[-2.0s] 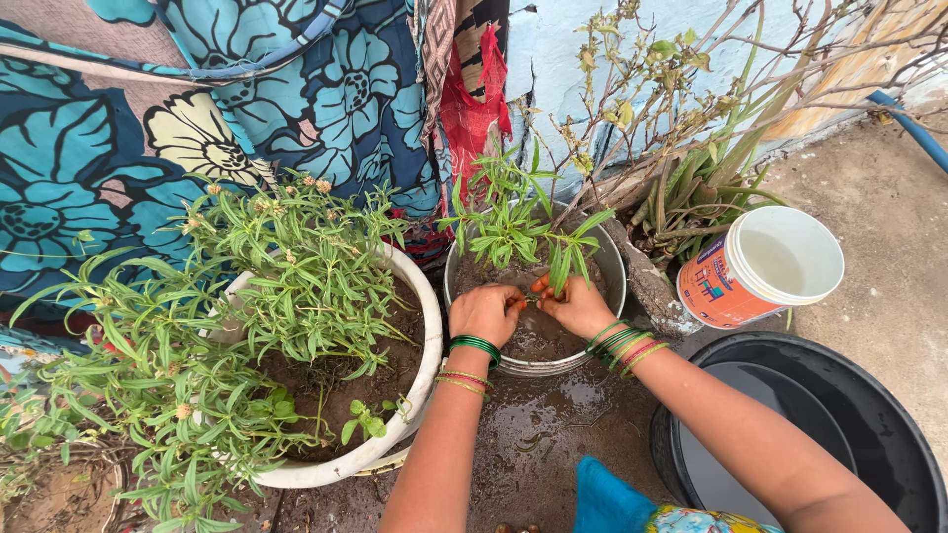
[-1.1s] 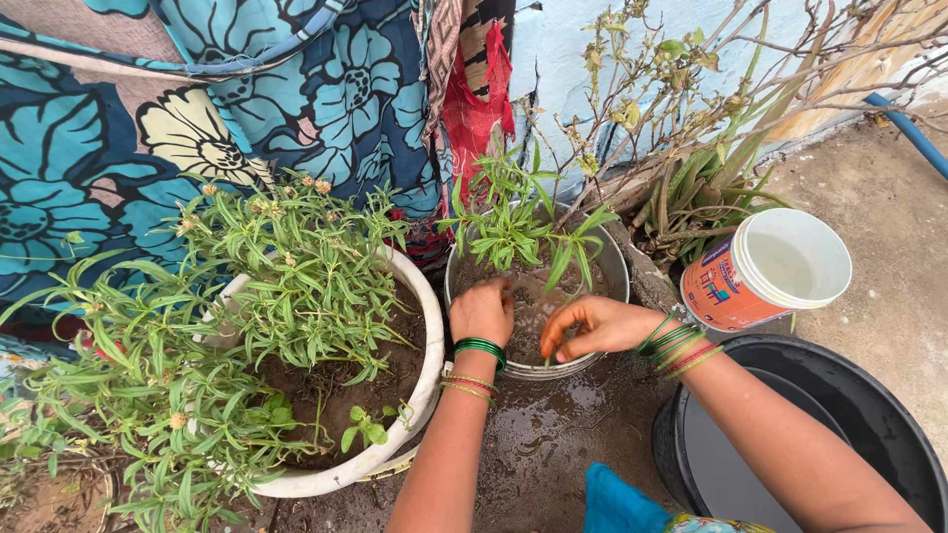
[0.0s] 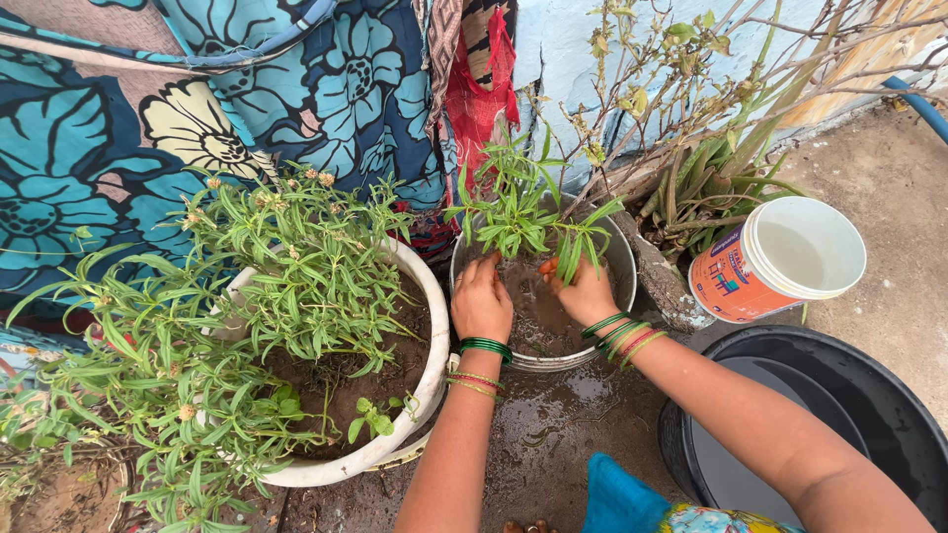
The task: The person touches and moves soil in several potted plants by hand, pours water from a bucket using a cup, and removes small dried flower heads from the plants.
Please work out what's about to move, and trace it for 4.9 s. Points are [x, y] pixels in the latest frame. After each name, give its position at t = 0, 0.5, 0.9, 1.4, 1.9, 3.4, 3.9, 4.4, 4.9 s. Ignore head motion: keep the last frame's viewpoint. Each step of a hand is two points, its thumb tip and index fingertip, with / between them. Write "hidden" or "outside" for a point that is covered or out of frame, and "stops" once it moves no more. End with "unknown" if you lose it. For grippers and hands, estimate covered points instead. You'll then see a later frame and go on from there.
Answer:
left hand: [495, 280]/[495, 252] [494, 280]/[496, 252] [514, 285]/[499, 277] [502, 288]/[500, 277] [504, 288]/[502, 276] [517, 313]/[511, 286] [496, 285]/[501, 266] [488, 284]/[488, 258] [487, 284]/[488, 260]
right hand: [549, 282]/[544, 274] [530, 319]/[530, 303] [539, 306]/[537, 298] [555, 294]/[553, 286] [632, 342]/[630, 329] [549, 324]/[533, 299] [549, 330]/[536, 318] [547, 330]/[544, 322] [537, 335]/[530, 332]

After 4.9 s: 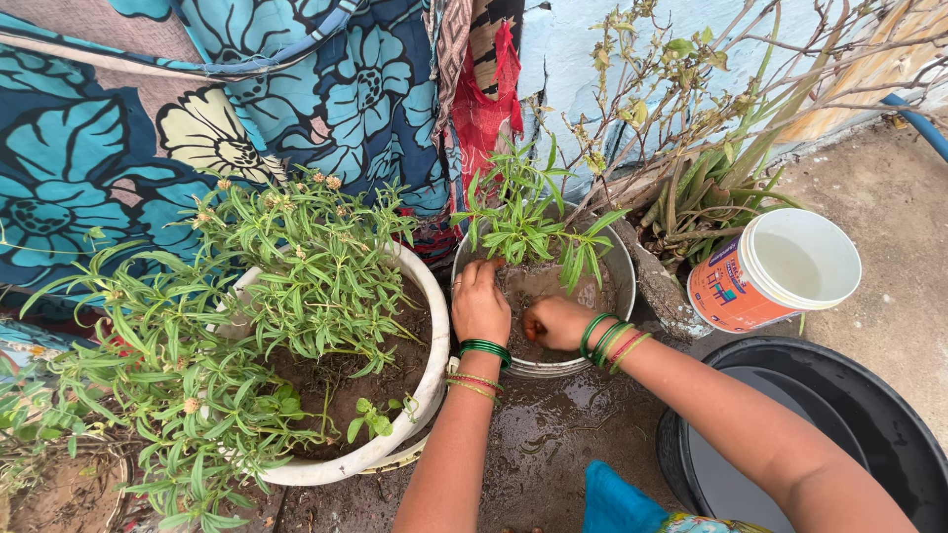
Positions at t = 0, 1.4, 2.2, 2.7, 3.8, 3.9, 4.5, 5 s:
left hand: [490, 288]/[492, 265] [502, 292]/[496, 267] [508, 293]/[498, 266] stops
right hand: [539, 341]/[532, 337] [567, 316]/[564, 309] [556, 332]/[553, 322] [563, 314]/[561, 299] [578, 322]/[596, 313] [583, 324]/[587, 317] [608, 305]/[600, 295] [640, 329]/[641, 307]

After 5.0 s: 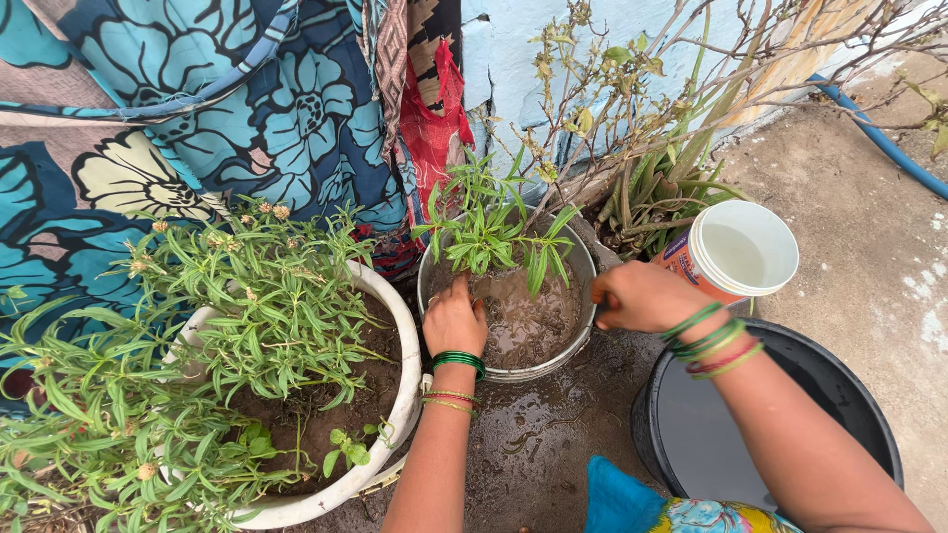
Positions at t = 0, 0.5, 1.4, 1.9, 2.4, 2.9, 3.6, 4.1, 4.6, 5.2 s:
wet brown soil: [518, 314] [503, 309] [509, 321] [511, 315] [504, 313] [503, 316] [505, 317] [500, 313] [504, 301] [498, 313]
left hand: [476, 303]/[462, 275] [466, 295]/[457, 266] [484, 310]/[477, 298] [484, 310]/[469, 301] [450, 302]/[445, 279] [450, 304]/[441, 280] [437, 295]/[433, 273] stops
right hand: [604, 327]/[603, 305] [522, 320]/[510, 264] [502, 296]/[493, 278] [521, 277]/[518, 260] [526, 281]/[522, 272] [500, 293]/[517, 280] [479, 300]/[460, 282] [509, 333]/[501, 323] [495, 337]/[490, 330] [508, 330]/[504, 322]

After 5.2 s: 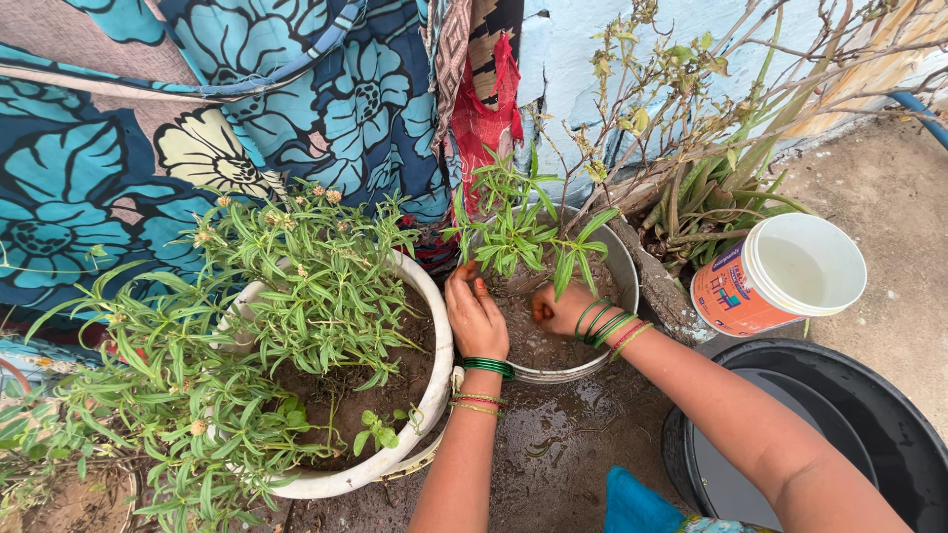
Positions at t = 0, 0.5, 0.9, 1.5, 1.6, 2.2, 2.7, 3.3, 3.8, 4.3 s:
wet brown soil: [533, 311] [536, 319] [540, 322] [545, 316] [547, 316] [554, 313] stops
thin weed stem: hidden hidden hidden hidden hidden hidden hidden [606, 293] [633, 287] hidden
left hand: [478, 284]/[469, 266] [479, 280]/[467, 260] [522, 310]/[502, 285] [519, 313]/[507, 305] [520, 315]/[507, 307] [512, 310]/[509, 301] stops
right hand: [542, 329]/[539, 320] [511, 289]/[513, 280] [534, 292]/[535, 295] [554, 277]/[557, 273] [562, 269]/[565, 264] [670, 322]/[668, 313] [576, 315]/[565, 292] [625, 296]/[626, 292] [671, 286]/[666, 278] [699, 263]/[702, 249]

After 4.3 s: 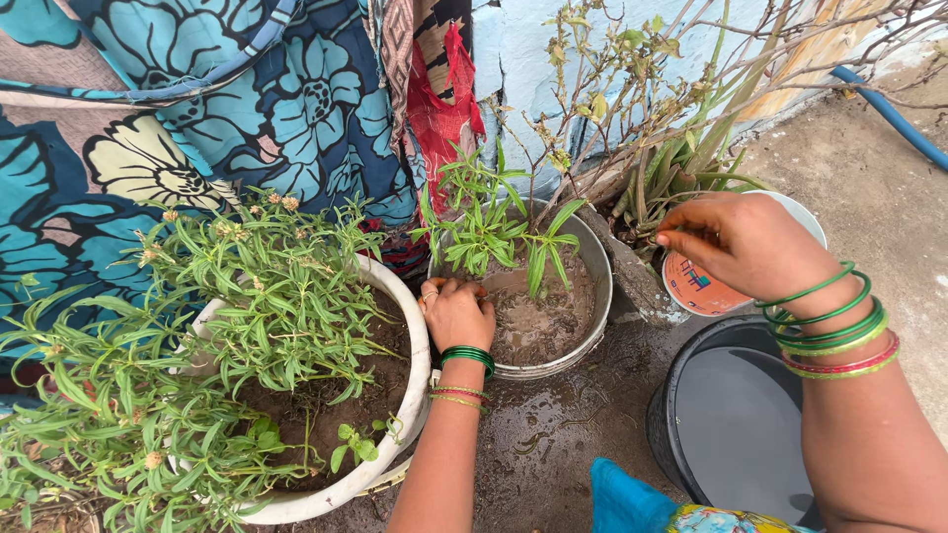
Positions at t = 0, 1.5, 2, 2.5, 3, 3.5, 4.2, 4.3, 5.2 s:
left hand: [483, 305]/[480, 296] [502, 312]/[495, 291] [502, 316]/[490, 306] [498, 313]/[486, 306] [483, 316]/[484, 315] [487, 314]/[488, 295] [483, 294]/[477, 287] [483, 293]/[476, 287] [493, 316]/[486, 314]
right hand: [664, 248]/[665, 234] [579, 291]/[576, 281] [665, 298]/[652, 283] [579, 303]/[579, 296] [519, 335]/[515, 309] [519, 327]/[517, 320] [519, 333]/[508, 322] [515, 328]/[511, 321] [524, 301]/[525, 289]

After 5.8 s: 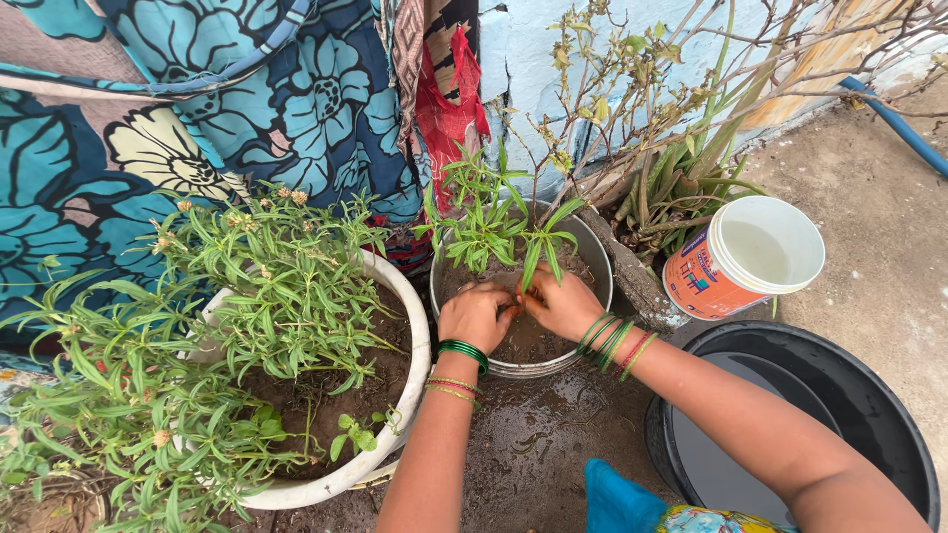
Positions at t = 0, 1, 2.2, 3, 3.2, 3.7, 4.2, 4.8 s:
left hand: [513, 311]/[511, 303] [511, 312]/[504, 306] [510, 319]/[490, 297] [487, 309]/[485, 307] [496, 298]/[493, 290] [502, 305]/[503, 297] [505, 307]/[504, 298] [513, 317]/[496, 297]
right hand: [525, 300]/[525, 290] [555, 295]/[561, 286] [565, 309]/[553, 295] [547, 299]/[545, 288] [539, 299]/[532, 279] [530, 297]/[531, 288] [619, 286]/[622, 280] [490, 226]/[496, 217]

